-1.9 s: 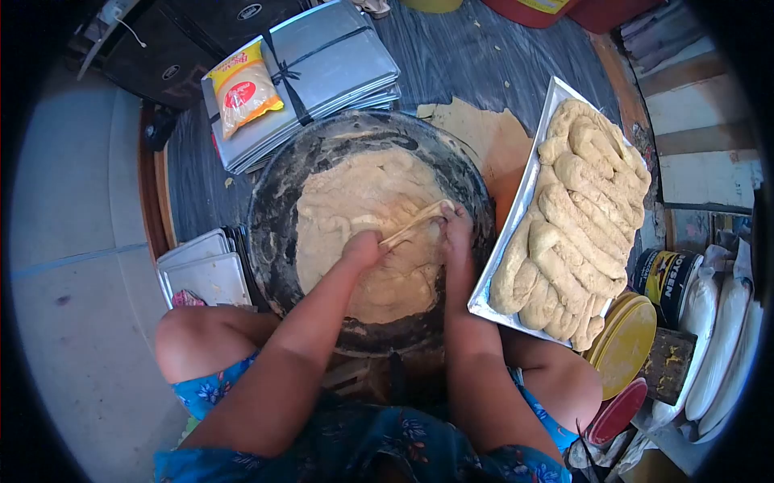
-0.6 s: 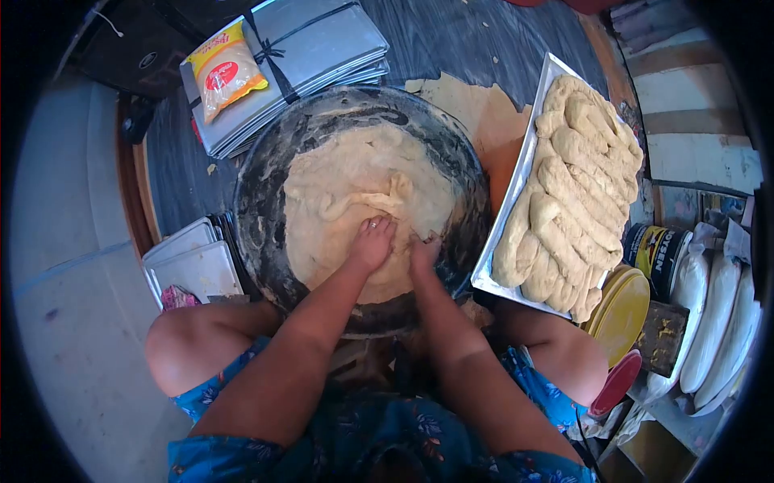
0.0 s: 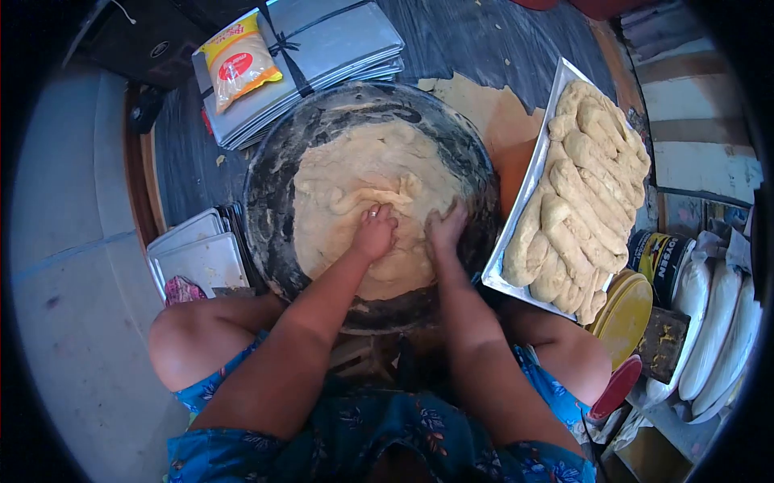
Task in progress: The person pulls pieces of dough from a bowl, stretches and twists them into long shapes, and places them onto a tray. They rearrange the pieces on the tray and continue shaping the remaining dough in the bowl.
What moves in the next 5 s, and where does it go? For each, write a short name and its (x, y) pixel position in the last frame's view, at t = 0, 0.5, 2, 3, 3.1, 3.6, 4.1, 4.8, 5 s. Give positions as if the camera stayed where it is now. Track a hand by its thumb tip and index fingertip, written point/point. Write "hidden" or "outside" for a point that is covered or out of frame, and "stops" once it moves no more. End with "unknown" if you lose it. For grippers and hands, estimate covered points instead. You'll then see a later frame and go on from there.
long dough rope: (389, 197) (420, 186) (414, 172) (250, 216) (226, 248) (272, 299) (363, 301) (322, 263) (316, 269)
left hand: (393, 238)/(393, 225) (410, 183)/(415, 171) (375, 166)/(381, 157) (134, 209)/(137, 188) (75, 300)/(74, 271) (174, 300)/(177, 266) (327, 333)/(329, 279) (280, 276)/(280, 233) (277, 269)/(275, 226)
right hand: (437, 212)/(459, 196) (425, 214)/(439, 203) (433, 194)/(435, 187) (388, 215)/(410, 182) (329, 234)/(339, 186) (370, 290)/(371, 276) (365, 366)/(371, 333) (360, 264)/(360, 230) (351, 291)/(347, 259)

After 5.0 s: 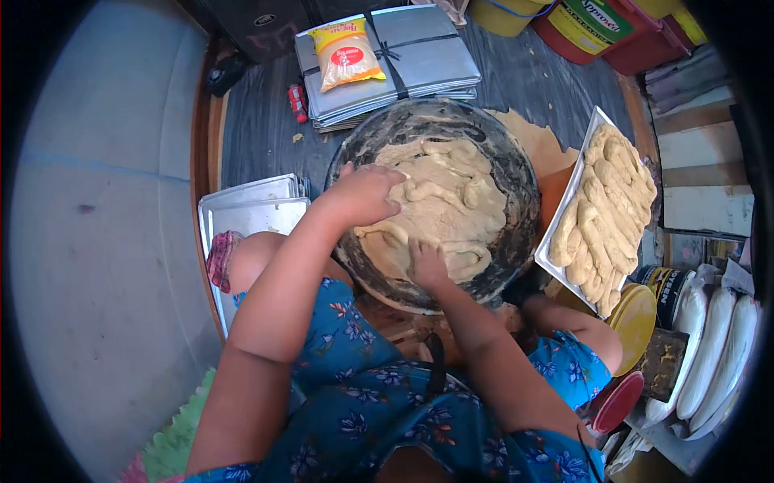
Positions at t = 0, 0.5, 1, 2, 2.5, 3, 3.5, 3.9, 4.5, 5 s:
long dough rope: (399, 235) (387, 246) (400, 261) (387, 256) (443, 213) (536, 220) (616, 264) (588, 263) (593, 265) (635, 242)
left hand: (399, 209)/(398, 178) (397, 205)/(399, 176) (396, 208)/(398, 179) (400, 215)/(405, 184) (445, 242)/(453, 185) (406, 223)/(401, 215) (620, 298)/(612, 269) (598, 264)/(594, 253) (608, 230)/(605, 235) (593, 256)/(591, 218)
right hand: (409, 271)/(412, 242) (379, 253)/(387, 234) (421, 272)/(417, 254) (426, 274)/(426, 260) (455, 237)/(457, 185) (650, 278)/(670, 217) (651, 282)/(658, 272) (618, 293)/(615, 283) (607, 277)/(609, 258) (656, 292)/(661, 248)

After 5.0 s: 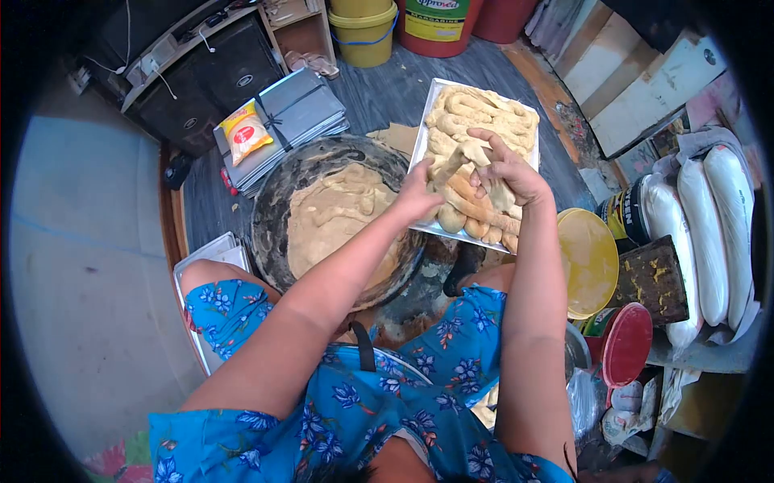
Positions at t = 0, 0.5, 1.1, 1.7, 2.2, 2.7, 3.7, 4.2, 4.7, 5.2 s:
long dough rope: (466, 155) (449, 135) (447, 150) stops
long dough rope: hidden hidden hidden hidden hidden hidden (318, 286) (284, 220) (295, 224) (264, 179)
left hand: (444, 192)/(428, 163) (444, 187)/(446, 164) (372, 218)/(378, 186) (270, 215)/(274, 197) (258, 204)/(259, 188) (262, 203)/(264, 187) (262, 204)/(264, 188) (273, 221)/(282, 189) (251, 197)/(258, 186) (236, 166)/(233, 156)
right hand: (485, 175)/(470, 135) (459, 110)/(482, 92) (449, 114)/(461, 103) (328, 176)/(324, 167) (354, 282)/(355, 269) (355, 281)/(356, 271) (329, 301)/(329, 294) (287, 233)/(290, 226) (317, 277)/(321, 259) (277, 213)/(282, 212)

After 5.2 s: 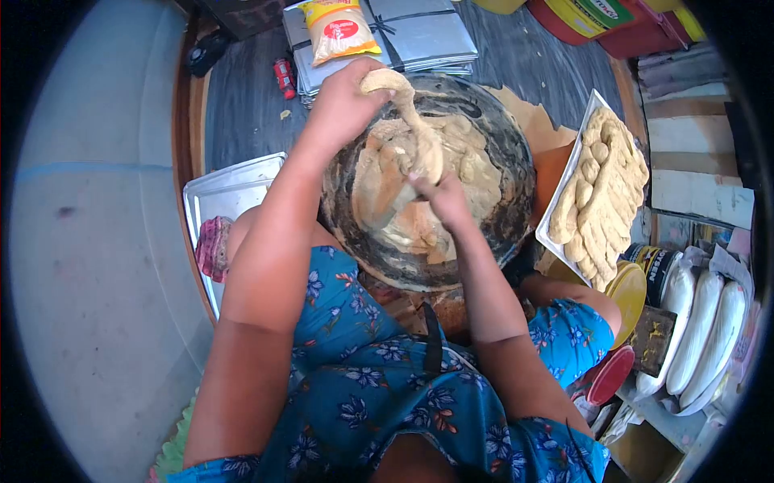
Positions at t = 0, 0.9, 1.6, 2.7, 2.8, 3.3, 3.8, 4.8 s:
long dough rope: (418, 127) (385, 162) (375, 126) (442, 76) (422, 83) (373, 146) (386, 147) (368, 108)
left hand: (390, 93)/(384, 73) (420, 132)/(417, 129) (399, 64)/(394, 64) (435, 118)/(430, 102) (420, 113)/(419, 110) (383, 100)/(379, 100) (361, 75)/(360, 74) (361, 43)/(362, 47)
right hand: (411, 176)/(410, 171) (379, 201)/(382, 174) (375, 133)/(374, 130) (455, 79)/(451, 54) (430, 100)/(429, 62) (384, 176)/(388, 169) (430, 177)/(431, 174) (396, 135)/(398, 125)

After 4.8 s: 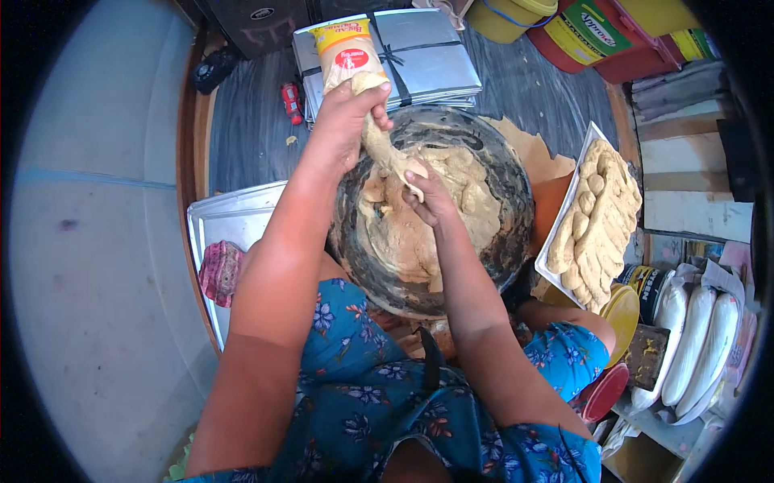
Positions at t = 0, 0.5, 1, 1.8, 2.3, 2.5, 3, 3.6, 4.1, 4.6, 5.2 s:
long dough rope: (385, 147) (411, 208) (415, 205) (397, 221) (389, 222) (383, 224) (399, 227) (415, 213) (395, 229) (392, 219) (382, 226)
left hand: (387, 87)/(386, 90) (400, 176)/(383, 156) (416, 178)/(401, 152) (409, 178)/(403, 149) (415, 181)/(408, 153) (412, 177)/(405, 148) (414, 176)/(408, 146) (417, 177)/(408, 150) stops
right hand: (408, 172)/(408, 161) (436, 249)/(452, 223) (431, 232)/(441, 213) (444, 268)/(435, 252) (388, 266)/(397, 241) (399, 271)/(393, 260) (432, 282)/(430, 276) (416, 238)/(417, 211) (408, 282)/(398, 270) (389, 237)/(390, 221) (395, 274)/(384, 253)

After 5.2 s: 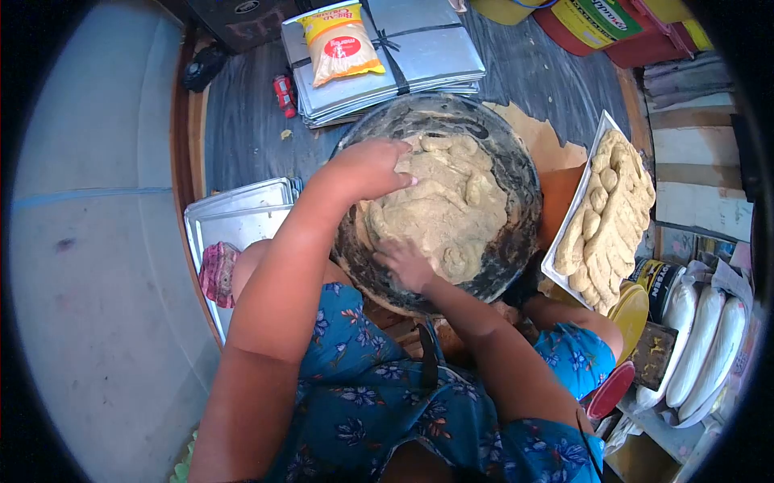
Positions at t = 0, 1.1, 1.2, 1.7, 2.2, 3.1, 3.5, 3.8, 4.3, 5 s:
long dough rope: (377, 226) (452, 244) (466, 261) (490, 336) (517, 328) (598, 392) (589, 445) (433, 435) (606, 470) (542, 406)
left hand: (411, 179)/(405, 149) (432, 222)/(404, 217) (455, 235)/(435, 236) (464, 286)/(479, 280) (512, 306)/(531, 285) unknown
right hand: (395, 272)/(384, 250) (481, 250)/(448, 221) (501, 272)/(462, 234) (503, 375)/(500, 327) (538, 346)/(550, 310) (457, 366)/(473, 316) (494, 415)/(511, 351) (425, 325)/(428, 314) (585, 478)/(564, 424) (559, 438)/(572, 391)

